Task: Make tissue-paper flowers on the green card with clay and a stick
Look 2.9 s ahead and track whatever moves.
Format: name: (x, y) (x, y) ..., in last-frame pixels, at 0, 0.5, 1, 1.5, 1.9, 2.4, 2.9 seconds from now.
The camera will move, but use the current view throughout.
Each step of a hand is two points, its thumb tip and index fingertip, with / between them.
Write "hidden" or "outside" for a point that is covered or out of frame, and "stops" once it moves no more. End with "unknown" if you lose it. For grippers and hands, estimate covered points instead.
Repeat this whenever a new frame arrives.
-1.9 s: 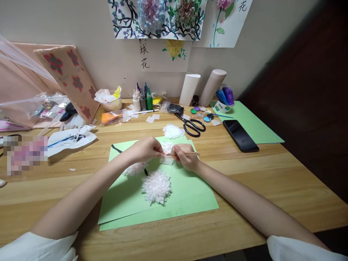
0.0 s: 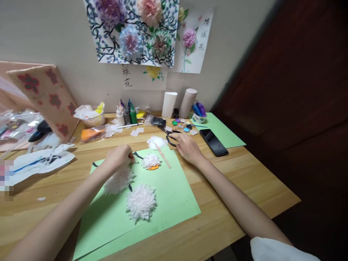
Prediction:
left hand: (132, 161)/(132, 162) (133, 159)/(131, 161) (161, 164)/(155, 169) (179, 197)/(184, 187) (179, 196)/(184, 188) (179, 196)/(182, 188) (179, 199)/(182, 188)
right hand: (179, 143)/(173, 136) (207, 141)/(217, 135) (208, 139)/(214, 139) (209, 148)/(214, 142) (209, 146)/(214, 142) (211, 146)/(214, 143) (202, 145)/(211, 143)

